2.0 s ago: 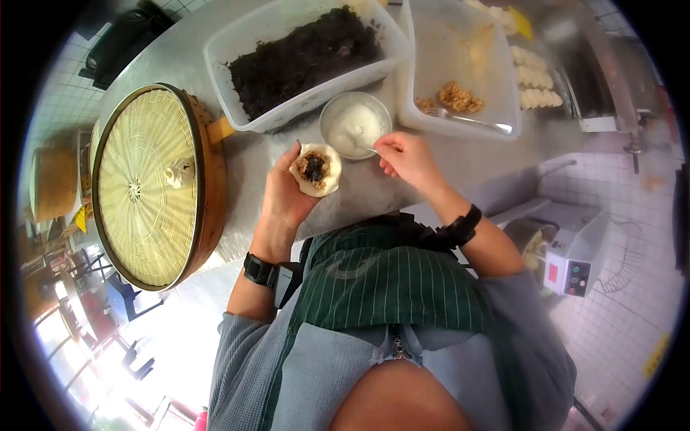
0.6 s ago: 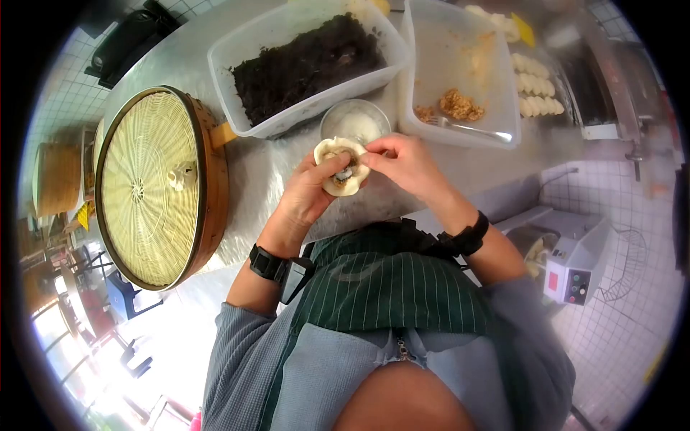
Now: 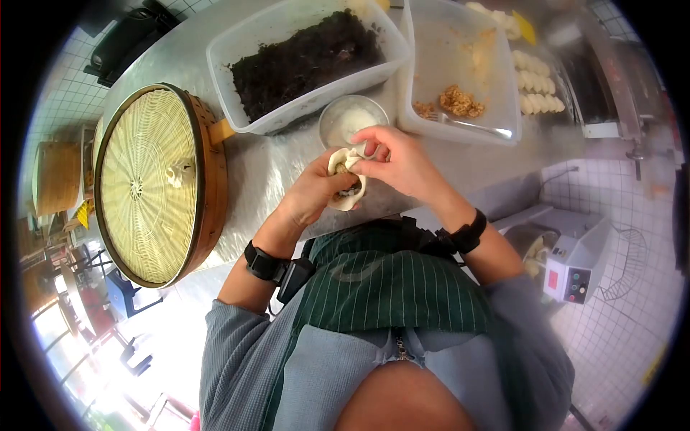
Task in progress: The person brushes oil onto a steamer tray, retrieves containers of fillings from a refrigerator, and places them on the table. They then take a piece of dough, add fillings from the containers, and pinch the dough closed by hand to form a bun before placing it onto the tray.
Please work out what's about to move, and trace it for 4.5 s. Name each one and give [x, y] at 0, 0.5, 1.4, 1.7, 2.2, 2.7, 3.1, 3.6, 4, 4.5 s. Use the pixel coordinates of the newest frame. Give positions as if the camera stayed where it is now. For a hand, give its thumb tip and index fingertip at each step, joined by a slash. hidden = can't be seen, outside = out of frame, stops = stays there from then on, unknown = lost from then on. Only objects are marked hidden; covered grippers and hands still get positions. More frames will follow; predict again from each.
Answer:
filled dough bun: [346, 178] [342, 174] [341, 174] [336, 162] [337, 156] [339, 160] [341, 169] [339, 171] [335, 175] [336, 168]
left hand: [357, 172]/[359, 155] [342, 159]/[360, 151] [341, 165]/[357, 157] [326, 147]/[341, 134] [327, 143]/[342, 130] [327, 143]/[345, 133] [339, 159]/[355, 148] [342, 160]/[358, 148] [312, 115]/[352, 149] [308, 120]/[348, 142]
right hand: [361, 157]/[360, 147] [361, 158]/[361, 151] [355, 156]/[356, 147] [355, 154]/[356, 138] [355, 146]/[357, 137] [351, 148]/[355, 143] [347, 156]/[347, 146] [347, 153]/[346, 144] [349, 164]/[344, 152] [354, 163]/[349, 153]

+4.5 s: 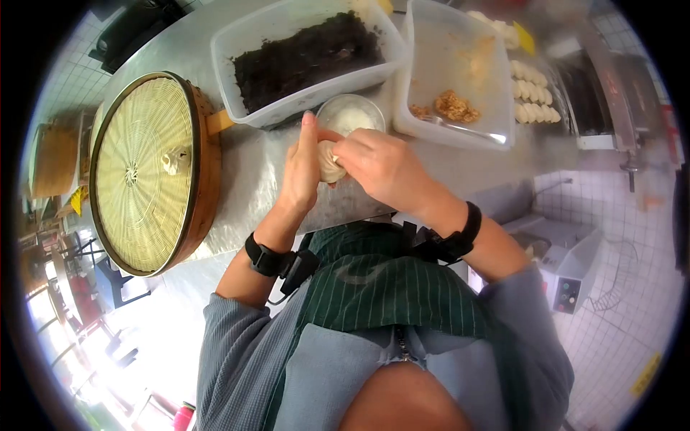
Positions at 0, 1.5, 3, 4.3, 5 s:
filled dough bun: [330, 162] [225, 138] [228, 193] [229, 159] [226, 141]
left hand: [305, 113]/[343, 137] [194, 104]/[243, 121] [179, 181]/[224, 150] [191, 136]/[241, 133] [194, 122]/[237, 115]
right hand: [347, 157]/[343, 147] [238, 71]/[239, 68] [259, 175]/[238, 165] [239, 77]/[239, 81] [234, 76]/[224, 81]

